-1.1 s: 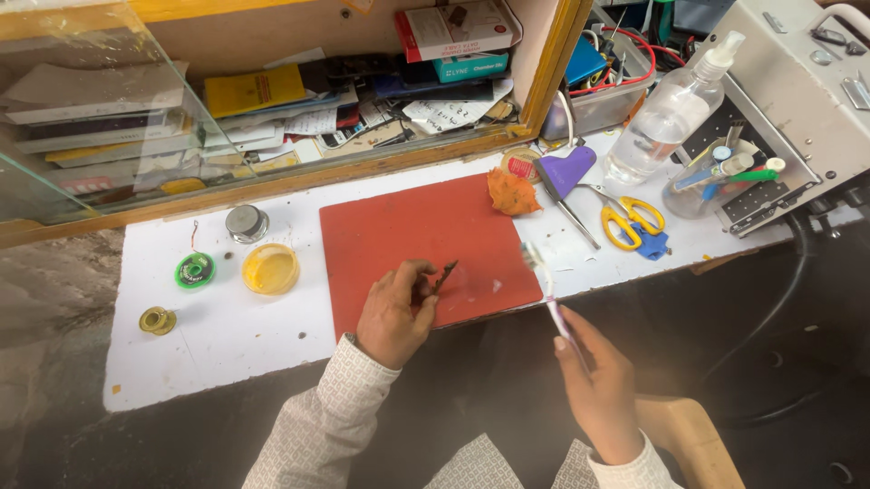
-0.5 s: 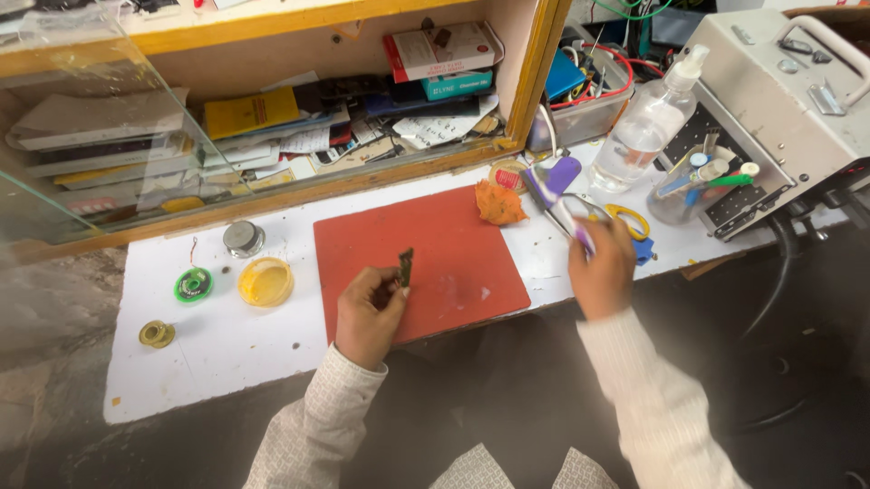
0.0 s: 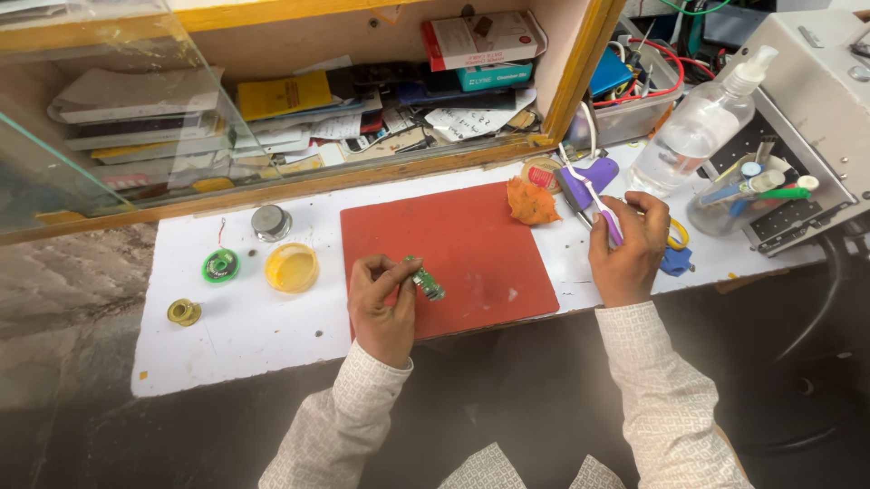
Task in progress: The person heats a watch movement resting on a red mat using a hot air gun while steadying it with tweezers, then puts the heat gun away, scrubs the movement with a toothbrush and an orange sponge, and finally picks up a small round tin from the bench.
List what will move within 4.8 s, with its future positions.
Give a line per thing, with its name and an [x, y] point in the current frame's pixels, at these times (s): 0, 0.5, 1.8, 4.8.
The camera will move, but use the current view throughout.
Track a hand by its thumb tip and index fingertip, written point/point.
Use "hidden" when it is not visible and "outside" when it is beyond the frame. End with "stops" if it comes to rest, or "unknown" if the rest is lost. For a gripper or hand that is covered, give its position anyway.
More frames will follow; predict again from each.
small green circuit board (watch movement): [424, 280] [425, 285] [423, 286] [575, 240]
left hand: [410, 279]/[416, 261] [408, 281]/[415, 256] [409, 285]/[417, 259] [385, 268]/[355, 245]
right hand: [599, 219]/[606, 201] [598, 222]/[606, 201] [593, 227]/[601, 206] [719, 340]/[759, 328]

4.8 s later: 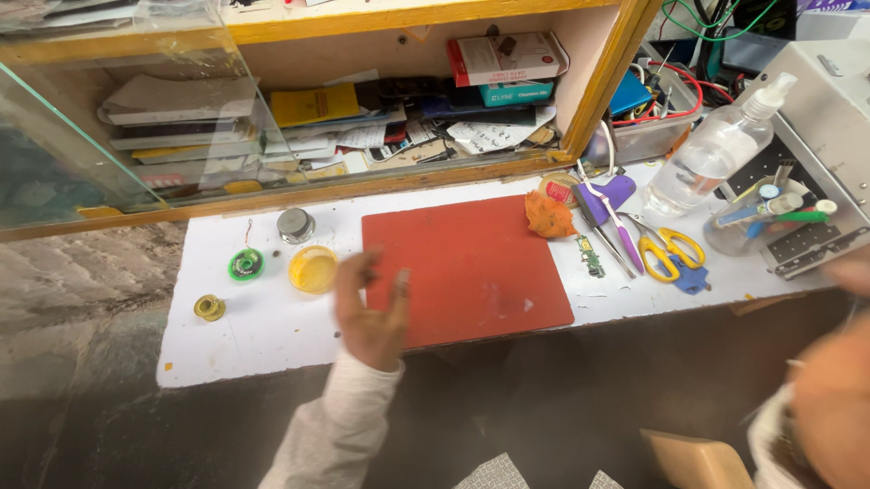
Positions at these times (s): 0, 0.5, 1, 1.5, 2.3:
small round tin of yellow paste: [314, 270] [314, 270] [321, 261] [338, 257] [343, 264]
round tin lid with red label: [557, 189] [557, 189] [558, 191] [567, 156] [356, 259]
left hand: [403, 275]/[376, 252] [342, 276]/[262, 257] [353, 270]/[296, 246] [368, 278]/[318, 239] [367, 286]/[322, 237]
right hand: [737, 359]/[777, 349] [623, 224]/[619, 210] [562, 204]/[550, 178] [559, 176]/[570, 140] [364, 285]/[348, 249]

